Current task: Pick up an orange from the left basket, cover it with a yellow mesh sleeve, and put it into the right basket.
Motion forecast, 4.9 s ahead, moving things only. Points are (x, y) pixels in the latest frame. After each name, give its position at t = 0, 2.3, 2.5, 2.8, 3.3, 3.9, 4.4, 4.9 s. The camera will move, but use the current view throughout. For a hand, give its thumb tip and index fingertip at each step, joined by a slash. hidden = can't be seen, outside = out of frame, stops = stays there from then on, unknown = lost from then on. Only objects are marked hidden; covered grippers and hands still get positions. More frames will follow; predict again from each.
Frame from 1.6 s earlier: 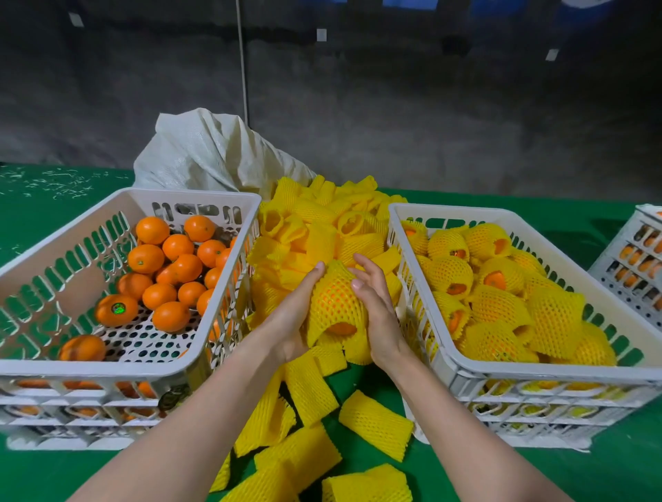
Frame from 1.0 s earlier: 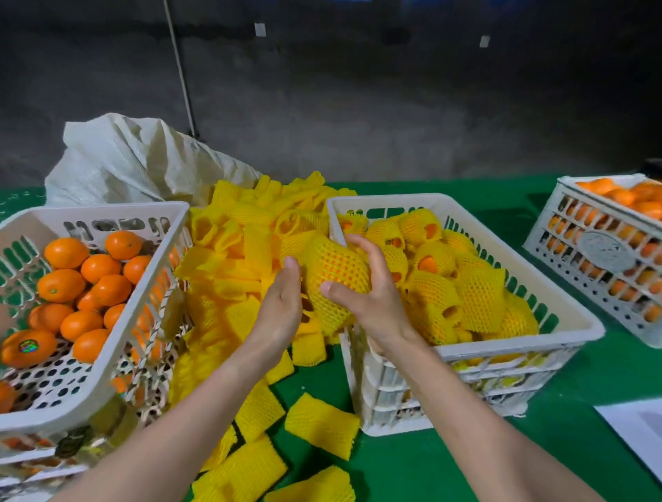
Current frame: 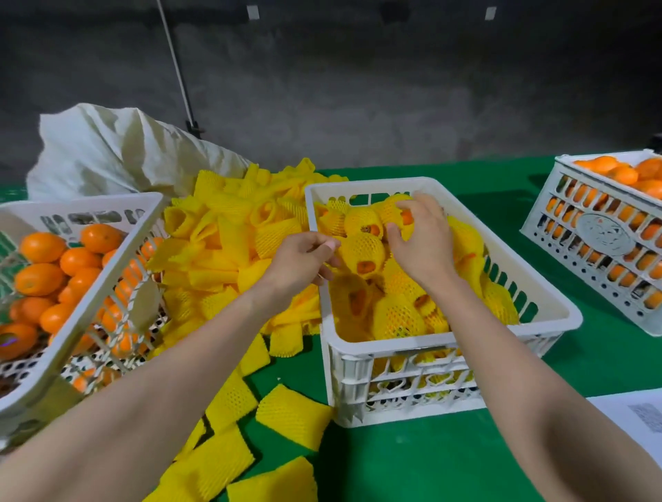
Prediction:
orange: hidden (23, 252) outside (19, 256) (69, 268) (123, 298) (129, 290) (143, 308)
yellow mesh sleeve: hidden outside (16, 290) (36, 322) (75, 319) (130, 299) (137, 285) (143, 308)
left hand: (331, 240)/(341, 246) (42, 259)/(63, 248) (15, 235)/(43, 234) (49, 246)/(56, 234) (96, 264)/(113, 236) (86, 246)/(180, 254) (92, 244)/(134, 254) (99, 266)/(110, 314)
right hand: (390, 220)/(398, 199) outside (41, 245)/(17, 253) (69, 256)/(32, 267) (130, 245)/(111, 265) (173, 233)/(172, 258) (191, 258)/(159, 270) (192, 259)/(159, 277)

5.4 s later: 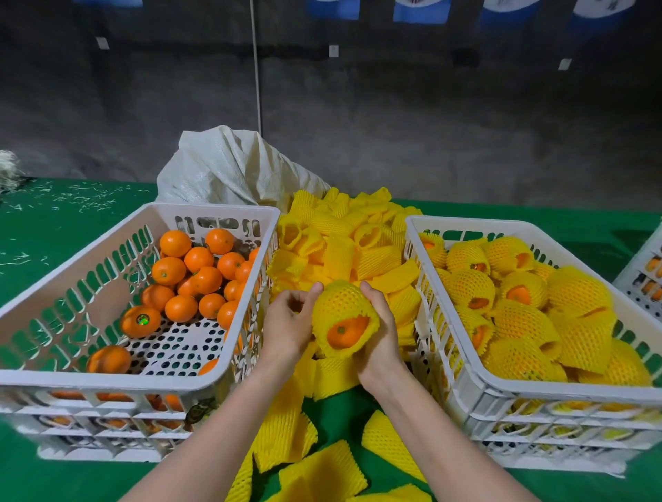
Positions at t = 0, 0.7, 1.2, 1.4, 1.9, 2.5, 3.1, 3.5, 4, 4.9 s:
orange: (344, 319) (385, 305) (506, 308) stops
yellow mesh sleeve: (344, 317) (383, 308) (506, 308) (504, 314) stops
orange: (169, 271) (169, 271) (169, 271) (169, 271) (169, 271) (169, 271) (170, 269) (171, 268) (174, 244) (222, 265)
yellow mesh sleeve: hidden hidden hidden hidden (279, 378) (284, 328) (167, 310) (175, 311) (165, 297) (269, 284)
left hand: (316, 279)/(317, 303) (357, 289)/(374, 288) (395, 305)/(409, 307) (383, 293)/(395, 295) (278, 274)/(291, 272) (280, 305)/(288, 292) (138, 249)/(151, 245) (180, 279)/(169, 256) (176, 255)/(174, 229) (243, 281)/(255, 243)
right hand: (355, 284)/(336, 289) (358, 313)/(373, 275) (478, 313)/(487, 280) (476, 295)/(483, 265) (273, 400)/(289, 367) (286, 299)/(287, 288) (168, 277)/(177, 285) (170, 276)/(181, 279) (176, 261)/(168, 267) (275, 242)/(263, 249)

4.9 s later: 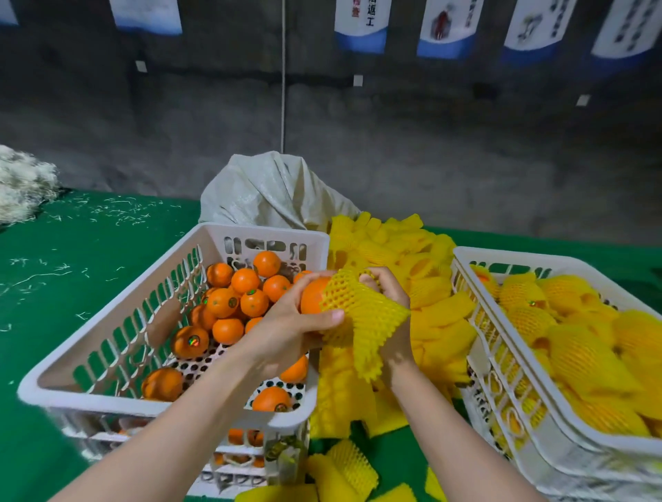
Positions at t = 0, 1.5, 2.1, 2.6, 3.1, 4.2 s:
orange: (321, 298) (370, 339) (391, 343) (393, 337) (409, 353) (514, 330)
yellow mesh sleeve: (362, 319) (365, 338) (389, 342) (388, 336) (404, 358) (506, 334)
left hand: (353, 318)/(342, 275) (347, 286)/(345, 338) (385, 292)/(389, 327) (401, 299)/(419, 321) (438, 326)/(421, 327) (480, 304)/(504, 315)
right hand: (362, 275)/(356, 283) (399, 298)/(373, 309) (411, 312)/(397, 325) (423, 306)/(402, 308) (432, 303)/(416, 317) (532, 337)/(565, 304)

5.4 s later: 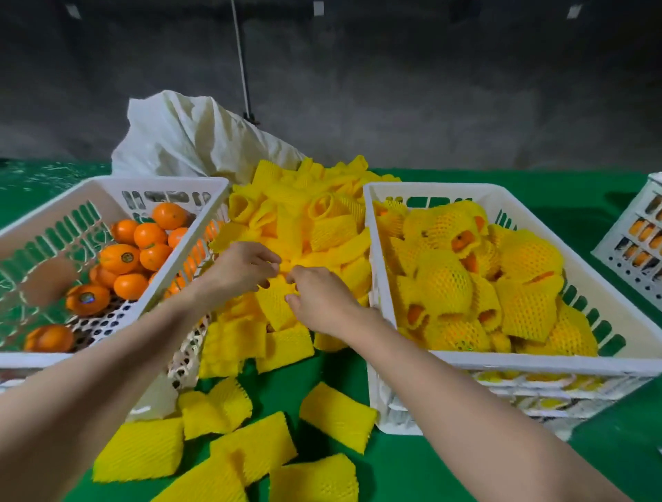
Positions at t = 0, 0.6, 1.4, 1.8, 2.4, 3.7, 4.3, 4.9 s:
orange: (119, 258) (119, 258) (119, 258) (122, 257) (127, 256) (165, 228) (215, 257) (234, 272)
yellow mesh sleeve: hidden (264, 342) (124, 229) (89, 243) (101, 292) (201, 260) (211, 283) (241, 275)
left hand: (277, 267)/(280, 266) (147, 249)/(151, 252) (120, 226)/(120, 220) (96, 229)/(82, 231) (136, 264)/(121, 250) (162, 211)/(197, 207) (203, 219)/(241, 245) (212, 221)/(267, 246)
right hand: (287, 291)/(290, 279) (251, 337)/(252, 341) (134, 214)/(129, 205) (80, 222)/(99, 218) (105, 268)/(110, 258) (208, 230)/(190, 218) (215, 229)/(225, 256) (258, 219)/(269, 258)

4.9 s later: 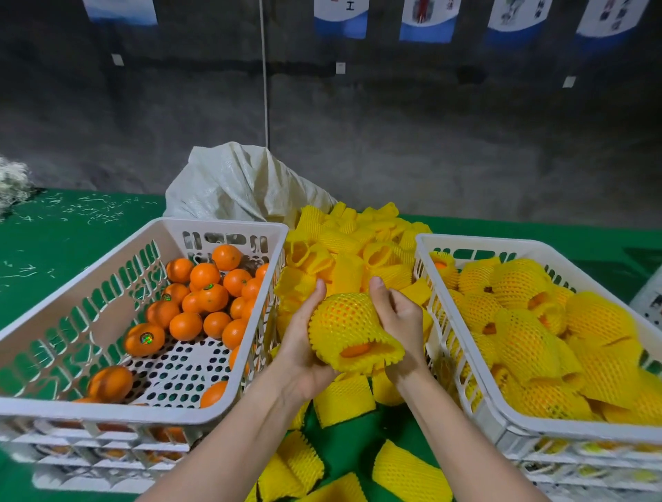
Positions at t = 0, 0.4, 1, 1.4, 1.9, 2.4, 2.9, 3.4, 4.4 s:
orange: (345, 329) (339, 327) (358, 329) (363, 330) (372, 325) (373, 329) (472, 347) (608, 271) (583, 268)
yellow mesh sleeve: (352, 332) (338, 327) (362, 329) (362, 329) (370, 323) (370, 327) (462, 347) (588, 269) (572, 264)
left hand: (331, 280)/(368, 302) (324, 299)/(347, 318) (330, 275)/(330, 309) (334, 278)/(343, 307) (353, 280)/(370, 291) (364, 282)/(377, 288) (457, 323)/(485, 343) (546, 325)/(537, 309) (503, 291)/(503, 292)
right hand: (372, 279)/(378, 316) (370, 289)/(347, 314) (372, 296)/(352, 306) (373, 299)/(358, 304) (392, 285)/(384, 317) (408, 300)/(398, 293) (437, 378)/(483, 305) (564, 270)/(597, 256) (544, 266)/(555, 252)

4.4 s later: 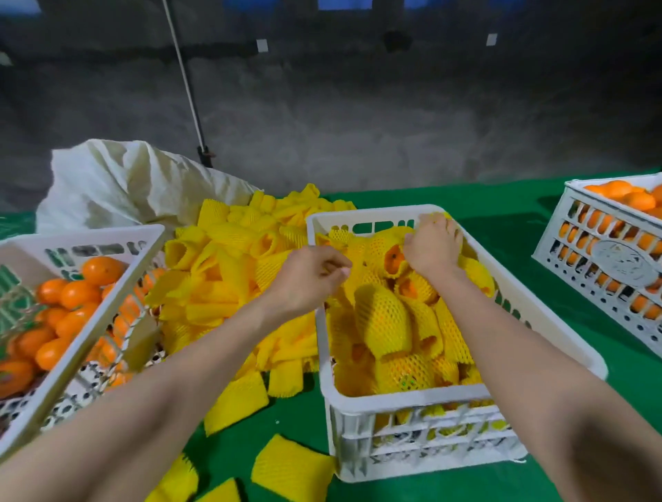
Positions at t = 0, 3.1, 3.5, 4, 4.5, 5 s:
orange: (439, 230) hidden hidden hidden (343, 233) (343, 233)
yellow mesh sleeve: (439, 226) hidden hidden (388, 226) stops
orange: hidden (30, 287) (15, 290) (79, 300) (152, 314) (176, 326)
yellow mesh sleeve: hidden outside outside (127, 334) (153, 336) (183, 326)
left hand: (346, 267)/(350, 268) (20, 294)/(27, 282) outside/(36, 283) (73, 299)/(114, 274) (124, 287)/(168, 296) (127, 283)/(190, 291)
right hand: (412, 232)/(425, 215) outside outside (130, 292)/(121, 288) (182, 295)/(160, 305) (210, 293)/(190, 302)

